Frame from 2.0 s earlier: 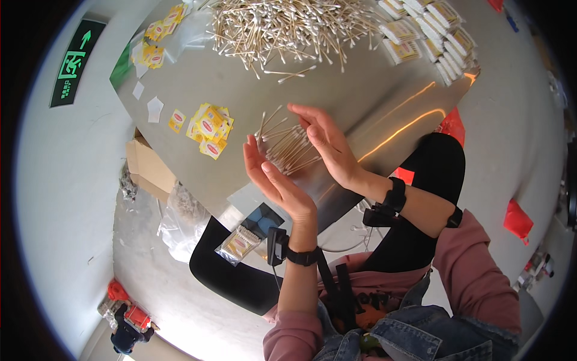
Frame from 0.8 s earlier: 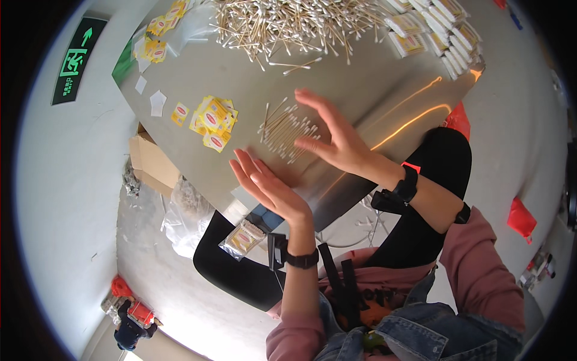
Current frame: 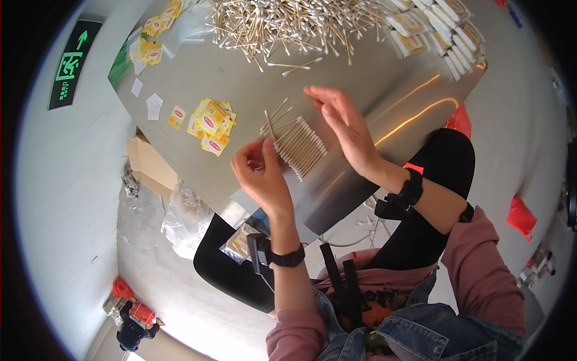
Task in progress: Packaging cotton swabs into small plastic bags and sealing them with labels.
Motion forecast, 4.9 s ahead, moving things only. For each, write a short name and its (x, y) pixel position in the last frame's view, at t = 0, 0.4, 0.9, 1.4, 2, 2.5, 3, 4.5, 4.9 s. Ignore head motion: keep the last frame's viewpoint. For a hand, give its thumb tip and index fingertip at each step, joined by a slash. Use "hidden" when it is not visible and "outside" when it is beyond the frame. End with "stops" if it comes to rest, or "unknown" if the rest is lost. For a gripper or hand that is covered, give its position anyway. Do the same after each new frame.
single cotton swab: (270, 127) (269, 126) (256, 109) (263, 133) (304, 128) (348, 113) hidden hidden hidden
left hand: (264, 141)/(251, 141) (269, 133)/(262, 138) (254, 121)/(247, 122) (268, 132)/(266, 130) (284, 151)/(282, 142) (297, 149)/(272, 126) unknown
right hand: (327, 105)/(310, 89) (331, 96)/(316, 84) (330, 96)/(315, 85) (329, 96)/(314, 85) (314, 120)/(303, 124) (347, 77)/(341, 104) (430, 50)/(409, 55) (344, 125)/(336, 129) (342, 148)/(343, 160)

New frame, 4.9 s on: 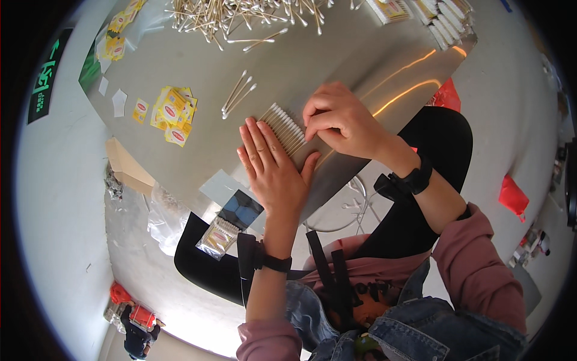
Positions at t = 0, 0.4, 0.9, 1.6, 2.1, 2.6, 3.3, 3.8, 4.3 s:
small bunch of cotton swabs: hidden hidden hidden hidden hidden hidden (268, 114) (263, 108) (265, 99)
right hand: (316, 126)/(318, 139) (318, 125)/(317, 138) (314, 120)/(312, 131) (313, 115)/(303, 123) (313, 112)/(298, 119) (309, 111)/(293, 114) (303, 112)/(291, 115) (282, 97)/(278, 96) (310, 93)/(300, 84)

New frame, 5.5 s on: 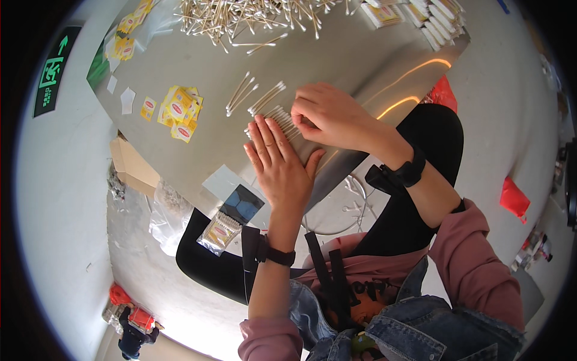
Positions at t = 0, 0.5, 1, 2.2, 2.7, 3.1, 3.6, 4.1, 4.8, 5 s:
row of cotton swabs: (279, 127) (283, 127) (284, 139) (287, 161) (289, 161) (290, 162) (287, 157) (285, 159) (278, 164) (273, 168)
right hand: (303, 120)/(307, 119) (308, 102)/(305, 96) (313, 90)/(291, 86) (295, 157)/(285, 152) (283, 159)/(267, 151) (297, 148)/(289, 141) (471, 112)/(468, 106) (287, 92)/(286, 91) (286, 142)/(275, 141) (269, 131)/(256, 115)

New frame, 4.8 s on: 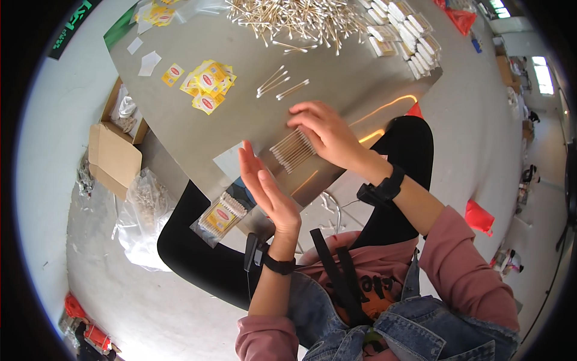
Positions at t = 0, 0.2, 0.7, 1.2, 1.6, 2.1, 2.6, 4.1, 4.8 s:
left hand: (261, 170)/(240, 148) (255, 163)/(240, 139) (321, 181)/(297, 155) (339, 189)/(308, 163) (335, 184)/(304, 152) (290, 127)/(283, 110) (278, 103)/(275, 100) (266, 168)/(250, 143) (282, 139)/(278, 137)
right hand: (300, 133)/(293, 129) (287, 121)/(281, 103) (299, 136)/(293, 130) (287, 149)/(281, 143) (320, 124)/(315, 119) (374, 156)/(370, 144) (353, 147)/(348, 139) (331, 114)/(303, 103) (353, 107)/(334, 99)

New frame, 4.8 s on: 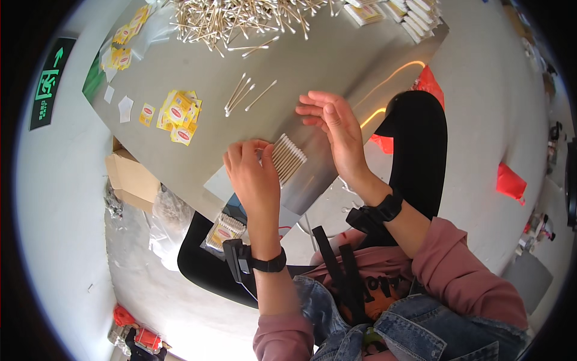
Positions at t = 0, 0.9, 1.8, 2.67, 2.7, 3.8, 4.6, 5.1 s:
single cotton swab: (261, 96) (261, 96) (261, 96) (326, 195) (328, 200) (274, 151) (266, 153) (273, 154)
single cotton swab: (275, 146) (296, 161) hidden hidden hidden hidden hidden hidden
left hand: (268, 147)/(263, 146) (294, 175)/(292, 172) (268, 154)/(266, 146) (326, 207)/(323, 191) (327, 211)/(323, 196) (251, 173)/(250, 162) (258, 166)/(254, 160) (247, 173)/(243, 162)
right hand: (331, 103)/(310, 95) (300, 166)/(289, 147) (456, 131)/(455, 117) (330, 197)/(320, 173) (331, 200)/(322, 179) (309, 138)/(299, 118) (282, 137)/(272, 135) (289, 138)/(278, 136)

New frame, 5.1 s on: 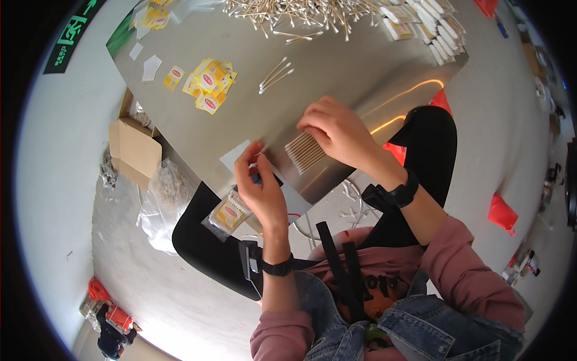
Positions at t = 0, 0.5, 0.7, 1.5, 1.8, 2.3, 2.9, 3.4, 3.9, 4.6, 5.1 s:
row of cotton swabs: (306, 152) (294, 162) (272, 174) (270, 176) (269, 174) (269, 176) (249, 191) (247, 194) (243, 200) (242, 200) (239, 203)
small plastic bag with yellow label: (228, 214) (228, 214) (228, 214) (228, 214) (228, 214) (233, 209) (242, 199) (243, 199) (243, 202) (241, 204) (239, 206)
left hand: (266, 155)/(263, 143) (248, 190)/(236, 174) (235, 193)/(225, 173) (235, 199)/(225, 170) (241, 192)/(230, 166) (200, 197)/(203, 195) (212, 181)/(227, 195) (213, 181)/(229, 192) (213, 183)/(227, 195) (255, 218)/(229, 192) (254, 214)/(230, 192)
right hand: (312, 128)/(303, 124) (285, 135)/(271, 109) (265, 151)/(250, 126) (259, 147)/(249, 118) (261, 151)/(248, 122) (262, 148)/(242, 124) (246, 161)/(225, 139) (245, 164)/(224, 142) (239, 170)/(221, 146) (251, 178)/(235, 156) (238, 188)/(224, 169)

